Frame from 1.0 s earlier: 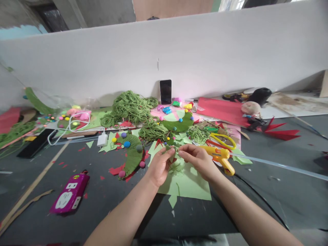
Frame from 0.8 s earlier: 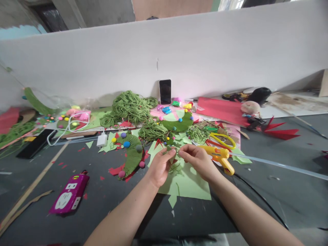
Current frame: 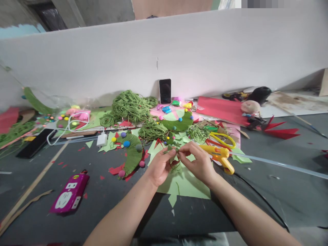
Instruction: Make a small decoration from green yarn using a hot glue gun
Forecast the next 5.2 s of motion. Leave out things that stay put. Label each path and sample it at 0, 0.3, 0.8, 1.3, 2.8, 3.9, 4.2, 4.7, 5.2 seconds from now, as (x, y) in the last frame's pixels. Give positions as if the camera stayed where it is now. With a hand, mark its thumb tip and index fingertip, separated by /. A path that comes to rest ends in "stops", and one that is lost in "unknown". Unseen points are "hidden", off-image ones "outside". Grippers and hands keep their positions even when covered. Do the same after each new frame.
left hand: (176, 149)/(174, 149) (178, 151)/(178, 146) (174, 148)/(173, 147) (176, 149)/(176, 150) (181, 155)/(182, 156) (180, 153)/(179, 148) (171, 144)/(176, 145) (169, 144)/(182, 157) (162, 145)/(168, 170)
right hand: (181, 153)/(180, 154) (181, 153)/(179, 156) (179, 154)/(174, 153) (178, 153)/(177, 155) (180, 152)/(187, 159) (181, 154)/(179, 157) (184, 149)/(181, 152) (189, 161)/(178, 159) (196, 156)/(188, 151)

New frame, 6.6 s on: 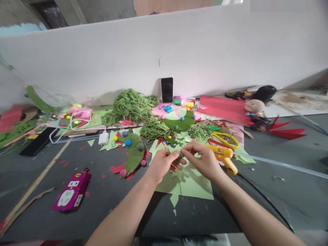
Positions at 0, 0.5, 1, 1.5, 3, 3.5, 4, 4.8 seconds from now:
yellow hot glue gun: (223, 155) (223, 155) (223, 155) (223, 155) (227, 180) (222, 180) stops
left hand: (181, 151)/(183, 158) (180, 151)/(182, 160) (184, 154)/(185, 158) stops
right hand: (184, 151)/(184, 155) (183, 153)/(181, 157) (188, 154)/(181, 155) (183, 152)/(184, 154) (210, 183)/(205, 180) (208, 186)/(203, 183) (208, 187)/(205, 184) (208, 186)/(207, 182)

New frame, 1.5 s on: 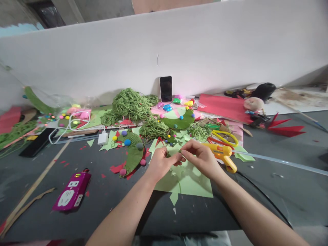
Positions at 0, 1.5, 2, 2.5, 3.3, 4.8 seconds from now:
small green paper star wrapped with yarn: (175, 152) (175, 153) (174, 153) (174, 153) (174, 152) (170, 148)
yellow hot glue gun: (222, 153) (226, 178) (221, 179) (221, 179) (223, 180) (218, 153)
left hand: (185, 155)/(184, 157) (185, 154)/(185, 158) (184, 156)/(185, 158) (184, 155)/(187, 159) (184, 154)/(186, 158) (179, 148)/(180, 151)
right hand: (182, 151)/(183, 153) (209, 181)/(205, 179) (207, 184)/(203, 182) (207, 185)/(204, 182) (207, 184)/(206, 181) (226, 173)/(230, 173)

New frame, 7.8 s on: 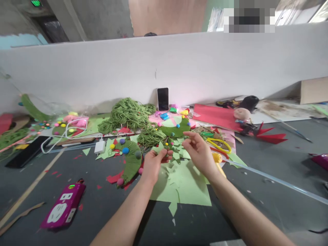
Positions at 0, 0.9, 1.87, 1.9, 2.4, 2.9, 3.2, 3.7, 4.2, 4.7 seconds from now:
small green paper star wrapped with yarn: (161, 148) (164, 151) (169, 153) (169, 153) (171, 152) (170, 154) (164, 151) (170, 153) (172, 153) (171, 158)
left hand: (168, 148)/(170, 150) (171, 150)/(172, 153) (176, 154)/(177, 155) (176, 154)/(177, 155) (176, 154)/(180, 157) (178, 155)/(179, 157) (172, 151)/(174, 154) (177, 153)/(179, 154) (177, 153)/(179, 156) (172, 152)/(175, 156)
right hand: (184, 142)/(184, 135) (177, 158)/(169, 150) (180, 150)/(181, 148) (179, 150)/(181, 148) (177, 151)/(180, 149) (178, 153)/(177, 147) (182, 157)/(180, 146) (183, 149)/(181, 151) (179, 152)/(179, 152) (179, 165)/(178, 158)

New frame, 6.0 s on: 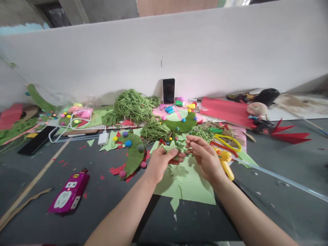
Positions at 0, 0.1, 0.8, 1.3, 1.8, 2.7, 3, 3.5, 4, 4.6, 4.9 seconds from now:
left hand: (180, 148)/(183, 151) (179, 148)/(183, 151) (169, 144)/(175, 153) (167, 141)/(177, 169) (181, 151)/(179, 149) (173, 145)/(169, 149) stops
right hand: (191, 143)/(188, 139) (191, 142)/(188, 139) (189, 145)/(188, 141) (186, 153)/(183, 152) (180, 155)/(182, 158) (191, 141)/(194, 156) (185, 147)/(185, 153) (192, 141)/(196, 157) (189, 144)/(191, 153) (186, 147)/(186, 150) (192, 141)/(195, 154)

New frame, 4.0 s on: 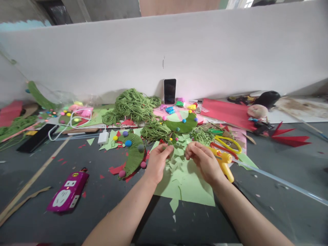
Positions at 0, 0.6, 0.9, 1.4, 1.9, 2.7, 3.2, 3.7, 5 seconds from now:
small green paper star wrapped with yarn: (172, 149) (172, 149) (172, 149) (173, 149) (173, 149) (174, 148) (176, 149) (175, 148) (179, 149)
left hand: (174, 146)/(170, 150) (174, 146)/(170, 151) (175, 146)/(171, 150) (175, 146)/(171, 151) (175, 146)/(171, 151) (176, 147)/(172, 150) (181, 152)/(178, 152) (175, 147)/(172, 151) (178, 149)/(175, 150)
right hand: (190, 145)/(191, 154) (186, 147)/(186, 151) (192, 142)/(196, 155) (190, 144)/(185, 146) (187, 145)/(187, 152) (186, 147)/(183, 146) (183, 150)/(183, 153) (184, 149)/(180, 146) (187, 145)/(188, 150)

